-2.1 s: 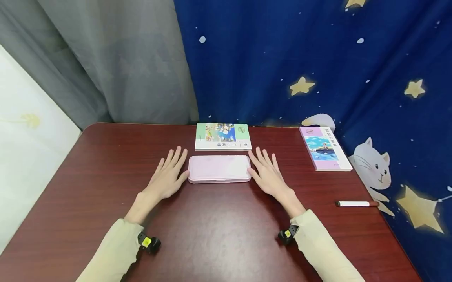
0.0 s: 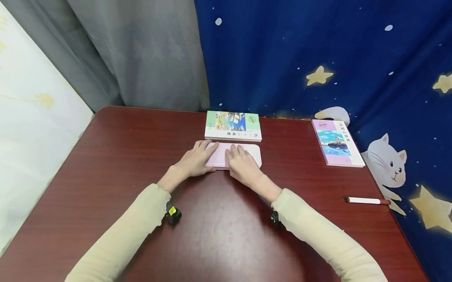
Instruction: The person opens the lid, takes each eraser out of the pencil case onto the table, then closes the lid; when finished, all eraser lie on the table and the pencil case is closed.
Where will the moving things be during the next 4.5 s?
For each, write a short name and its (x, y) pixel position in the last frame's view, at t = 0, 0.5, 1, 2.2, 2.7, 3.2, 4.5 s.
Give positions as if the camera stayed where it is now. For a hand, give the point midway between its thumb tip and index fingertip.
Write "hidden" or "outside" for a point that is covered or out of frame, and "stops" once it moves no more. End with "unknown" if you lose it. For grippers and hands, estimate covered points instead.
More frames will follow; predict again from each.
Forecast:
pink pencil case lid: (227, 154) (228, 153) (229, 152) (231, 140) (231, 134) (231, 130) (230, 130)
left hand: (213, 156) (213, 156) (212, 155) (199, 139) (199, 137) (199, 134) (198, 146)
right hand: (226, 158) (224, 158) (226, 159) (256, 143) (256, 138) stops

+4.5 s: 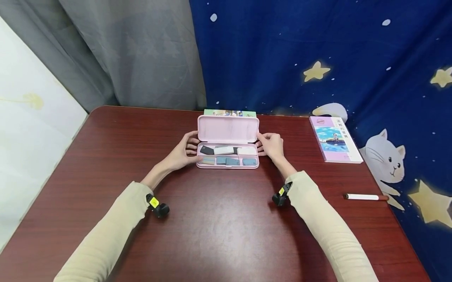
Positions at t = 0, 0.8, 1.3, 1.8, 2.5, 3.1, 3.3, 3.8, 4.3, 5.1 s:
white eraser: (246, 150) (246, 150) (246, 150) (246, 150) (246, 150) (243, 150) (244, 150) (246, 146) (249, 146) (238, 164)
right hand: (253, 136) (252, 136) (252, 139) (252, 140) (241, 146) (239, 149) (239, 148) (242, 142) (245, 141) (235, 157)

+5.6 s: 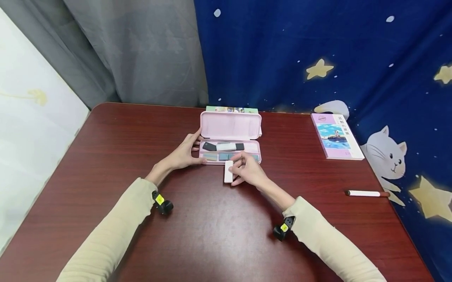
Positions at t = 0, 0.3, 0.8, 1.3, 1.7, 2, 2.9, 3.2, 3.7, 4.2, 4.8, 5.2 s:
white eraser: (229, 172) (216, 177) (207, 177) stops
right hand: (226, 165) (213, 172) (204, 172) (205, 173) (205, 173) (205, 173) (216, 167) (224, 159) (229, 153) (227, 156) (227, 155) (229, 149)

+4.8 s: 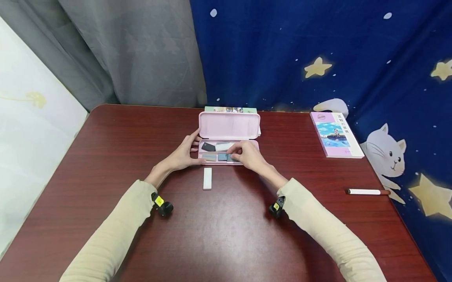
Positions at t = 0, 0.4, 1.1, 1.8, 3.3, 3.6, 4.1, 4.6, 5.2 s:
blue-gray eraser: (232, 157) (236, 156) (238, 154) (239, 156) (218, 177) stops
right hand: (226, 156) (228, 150) (232, 148) (236, 151) (214, 173) stops

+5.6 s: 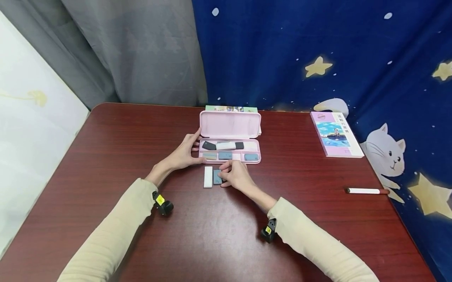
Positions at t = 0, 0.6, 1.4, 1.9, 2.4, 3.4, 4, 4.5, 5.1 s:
right hand: (214, 173) (219, 173) (234, 162) (245, 151) (243, 156) (244, 155) (244, 155) (243, 151) (246, 148)

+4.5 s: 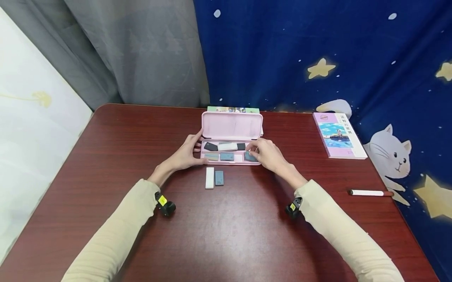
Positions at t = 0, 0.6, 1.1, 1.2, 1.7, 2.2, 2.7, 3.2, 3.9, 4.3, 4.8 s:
blue-gray eraser: (251, 157) (253, 154) (251, 156) (251, 157) (243, 170) (233, 176) (230, 178) stops
right hand: (244, 151) (247, 148) (247, 151) (247, 152) (240, 165) (231, 171) (226, 173) (226, 173) (227, 174) (229, 174) (232, 165)

